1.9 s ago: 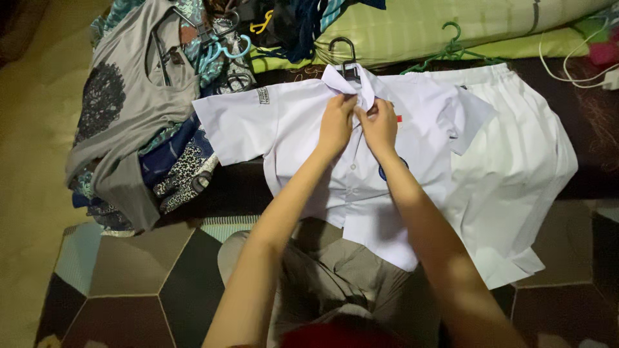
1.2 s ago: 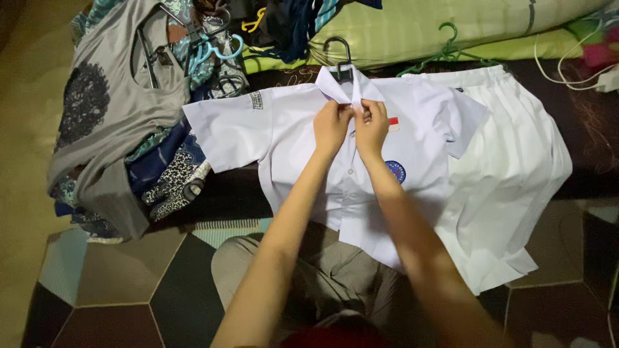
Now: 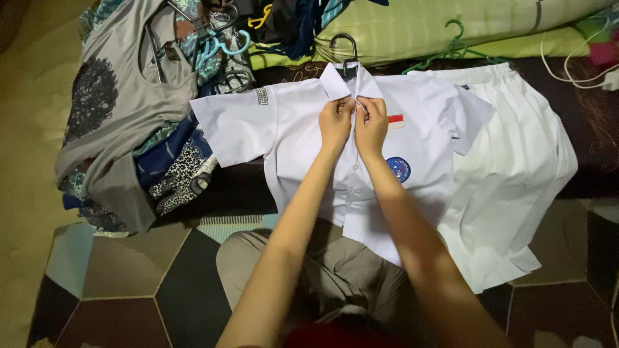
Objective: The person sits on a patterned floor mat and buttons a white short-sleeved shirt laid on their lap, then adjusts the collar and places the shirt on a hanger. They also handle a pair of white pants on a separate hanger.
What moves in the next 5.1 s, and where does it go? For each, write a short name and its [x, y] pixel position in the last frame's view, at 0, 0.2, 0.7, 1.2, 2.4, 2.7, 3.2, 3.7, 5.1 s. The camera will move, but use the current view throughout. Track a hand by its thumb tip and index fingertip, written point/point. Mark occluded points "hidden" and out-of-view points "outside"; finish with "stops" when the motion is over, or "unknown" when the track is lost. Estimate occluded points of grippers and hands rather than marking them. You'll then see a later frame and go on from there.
right hand: [358, 107]/[359, 100] [358, 108]/[358, 101] [358, 110]/[358, 104] [365, 108]/[368, 104] [365, 103]/[362, 116] [360, 112]/[357, 110] [360, 110]/[366, 109] [358, 109]/[361, 108] [359, 112]/[359, 109]

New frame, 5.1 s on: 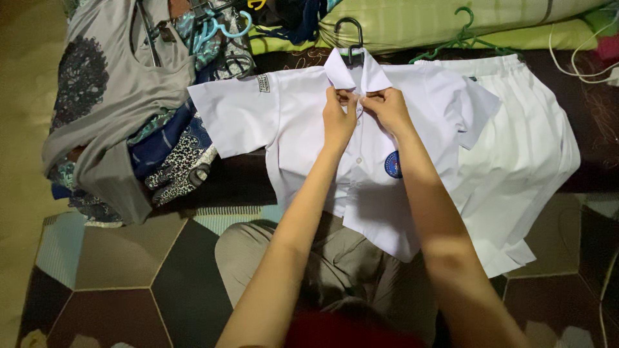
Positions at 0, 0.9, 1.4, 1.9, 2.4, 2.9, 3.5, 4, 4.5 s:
left hand: [354, 96]/[345, 92] [353, 94]/[342, 80] [349, 93]/[341, 85] [358, 88]/[343, 86] [353, 93]/[350, 94] [354, 92]/[348, 94] [356, 102]/[351, 98] [355, 94]/[349, 89] [355, 96]/[353, 88]

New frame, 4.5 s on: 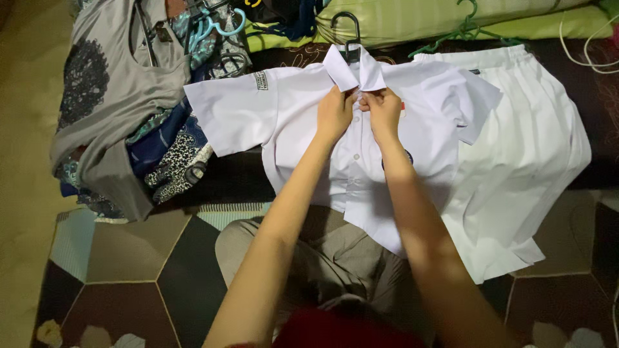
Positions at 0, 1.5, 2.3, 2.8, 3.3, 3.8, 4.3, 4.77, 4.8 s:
left hand: [354, 95]/[352, 87] [357, 92]/[352, 94] [358, 95]/[353, 95] [356, 91]/[353, 94] [362, 88]/[353, 100] [355, 85]/[348, 96] [355, 86]/[346, 100] [355, 88]/[351, 91] [355, 88]/[350, 91]

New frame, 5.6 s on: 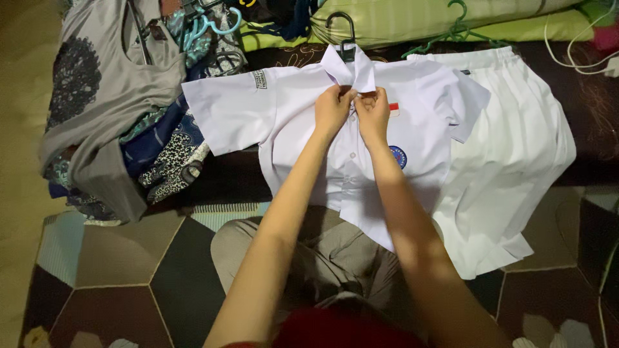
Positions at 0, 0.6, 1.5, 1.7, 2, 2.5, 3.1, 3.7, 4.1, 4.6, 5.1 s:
left hand: [354, 91]/[351, 90] [351, 101]/[347, 89] [350, 99]/[346, 95] [351, 99]/[346, 93] [350, 100]/[335, 89] [350, 99]/[337, 91] [350, 96]/[336, 91] [350, 97]/[337, 91] [355, 91]/[341, 85] [349, 90]/[343, 79] [350, 88]/[339, 80]
right hand: [356, 98]/[364, 90] [358, 97]/[365, 86] [359, 89]/[359, 92] [359, 89]/[361, 93] [359, 90]/[361, 92] [360, 87]/[360, 89] [355, 98]/[363, 102] [360, 92]/[363, 93] stops

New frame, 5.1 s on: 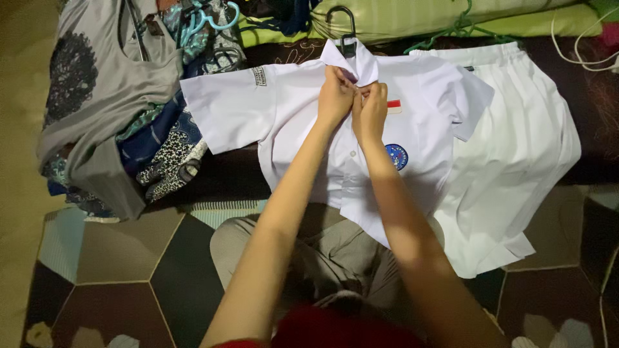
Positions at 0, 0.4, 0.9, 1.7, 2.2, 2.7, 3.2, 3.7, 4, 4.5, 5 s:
left hand: [351, 85]/[340, 77] [355, 86]/[340, 77] [353, 98]/[345, 81] [350, 95]/[345, 86] [357, 94]/[345, 86] [350, 94]/[345, 86] [351, 93]/[344, 85] [356, 90]/[345, 86] [356, 92]/[346, 86] [349, 89]/[343, 85] [348, 87]/[340, 84]
right hand: [358, 92]/[363, 90] [359, 93]/[362, 93] [373, 91]/[373, 73] [381, 101]/[365, 87] [378, 98]/[367, 89] [367, 95]/[363, 87] [371, 89]/[357, 84] [363, 103]/[368, 99] [364, 93]/[368, 91] [362, 91]/[364, 89] [359, 95]/[364, 96]

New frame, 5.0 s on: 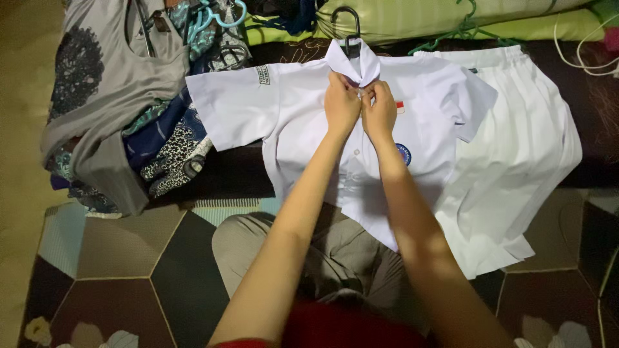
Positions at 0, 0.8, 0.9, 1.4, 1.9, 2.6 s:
left hand: [352, 85]/[344, 82] [359, 82]/[345, 78] [359, 81]/[346, 76] [353, 83]/[347, 75] [346, 91]/[347, 82] [354, 74]/[331, 53]
right hand: [362, 92]/[367, 93] [363, 93]/[368, 93] [363, 93]/[369, 92] [363, 92]/[366, 92] [363, 91]/[372, 91] [372, 78]/[382, 70]

